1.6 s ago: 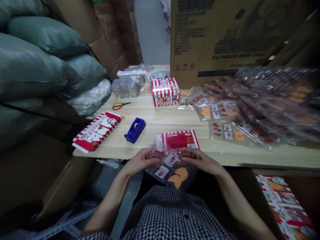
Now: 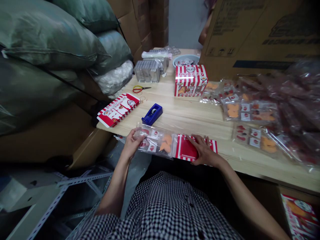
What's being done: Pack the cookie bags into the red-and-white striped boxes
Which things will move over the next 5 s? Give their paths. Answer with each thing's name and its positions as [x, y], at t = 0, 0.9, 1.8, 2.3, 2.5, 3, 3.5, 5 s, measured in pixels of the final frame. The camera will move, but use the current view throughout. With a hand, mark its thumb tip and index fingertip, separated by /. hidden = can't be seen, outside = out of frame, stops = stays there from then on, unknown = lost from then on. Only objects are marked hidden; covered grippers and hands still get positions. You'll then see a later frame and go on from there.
red-and-white striped box: [195, 149] [194, 151] [194, 149] [198, 147] [197, 148] [196, 148] [197, 149] [205, 152]
clear plastic cookie bag: [155, 141] hidden [161, 145] [168, 142] [167, 142] [170, 141] [179, 140] [205, 140]
right hand: [193, 161]/[187, 136] [194, 163]/[185, 142] [191, 160]/[186, 138] [193, 159]/[189, 137] [193, 160]/[188, 138] [190, 159]/[186, 137] [191, 157]/[190, 135] [213, 158]/[214, 153]

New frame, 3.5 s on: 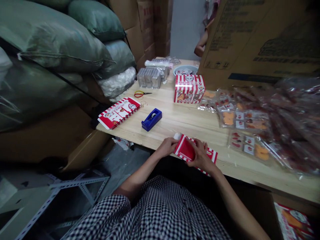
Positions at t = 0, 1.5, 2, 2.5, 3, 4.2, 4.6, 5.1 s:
red-and-white striped box: [194, 153] [201, 156] [203, 151] [201, 149] [202, 149] [185, 180] [183, 182] [181, 182]
clear plastic cookie bag: [178, 144] [205, 145] [205, 145] [204, 142] [204, 141] hidden hidden hidden
left hand: [178, 144]/[180, 148] [191, 152]/[193, 144] [194, 143]/[193, 147] [192, 136]/[190, 142] [194, 140]/[194, 138] [183, 152]/[188, 145] [175, 154]/[180, 153] [179, 156]/[183, 155]
right hand: [188, 162]/[187, 139] [209, 161]/[210, 157] [219, 150]/[216, 148] [221, 148]/[219, 142] [218, 146]/[217, 145] [201, 158]/[199, 152] [201, 162]/[196, 160] [194, 161]/[191, 158]

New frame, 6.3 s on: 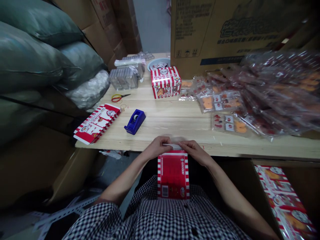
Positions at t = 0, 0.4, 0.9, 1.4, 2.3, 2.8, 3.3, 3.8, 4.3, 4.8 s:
left hand: [172, 148]/[170, 149] [170, 143]/[170, 151] [171, 151]/[176, 150] [169, 148]/[172, 140] [165, 154]/[173, 150] [170, 152]/[174, 151] [174, 149]/[176, 148] [173, 151]/[176, 151] [171, 153]/[176, 152] [168, 161]/[173, 154]
right hand: [179, 144]/[177, 152] [180, 147]/[174, 147] [181, 151]/[175, 149] [182, 148]/[179, 144] [188, 152]/[182, 148] [182, 154]/[177, 150] [183, 150]/[178, 148] [185, 152]/[179, 150] [186, 152]/[179, 150] [190, 161]/[183, 153]

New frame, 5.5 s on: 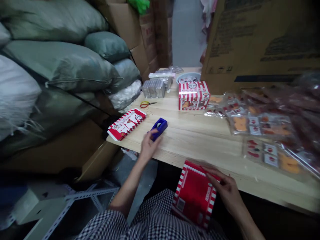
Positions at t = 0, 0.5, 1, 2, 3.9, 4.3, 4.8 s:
red-and-white striped box: [195, 194] [208, 188] [195, 176] [212, 158] outside outside hidden
left hand: [162, 139]/[160, 133] [155, 132]/[152, 133] [150, 138]/[150, 140] [201, 150]/[200, 154] unknown
right hand: [207, 175]/[203, 168] [226, 177]/[223, 168] [228, 167]/[229, 158] [208, 160]/[204, 149] outside unknown

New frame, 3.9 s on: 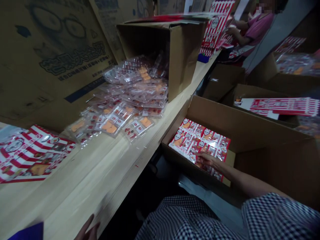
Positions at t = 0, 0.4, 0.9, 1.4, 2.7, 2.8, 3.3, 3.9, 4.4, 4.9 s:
red-and-white striped box: [210, 163] [204, 162] hidden hidden hidden hidden hidden hidden hidden hidden
red-and-white striped box: outside outside outside outside [124, 208] [124, 211] [126, 208] [142, 218] [142, 214] [143, 214]

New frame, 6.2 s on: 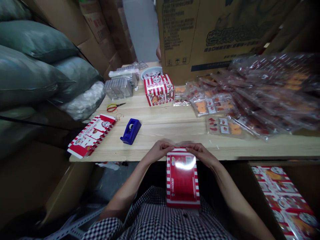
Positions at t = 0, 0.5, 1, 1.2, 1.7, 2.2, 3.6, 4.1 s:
red-and-white striped box: [182, 178] [183, 180] [183, 182] [183, 182] [185, 185] [177, 177] [177, 152] [168, 143]
left hand: [176, 149]/[178, 151] [176, 152]/[179, 153] [176, 154]/[175, 157] [176, 154]/[178, 158] [175, 164]/[182, 155] [169, 150]/[174, 148] [124, 143]/[123, 147] [163, 140]/[160, 128]
right hand: [186, 149]/[181, 147] [187, 152]/[182, 151] [187, 153]/[183, 152] [192, 155]/[184, 153] [194, 161]/[188, 157] [183, 152]/[177, 148] [195, 140]/[197, 138] [177, 146]/[171, 143]

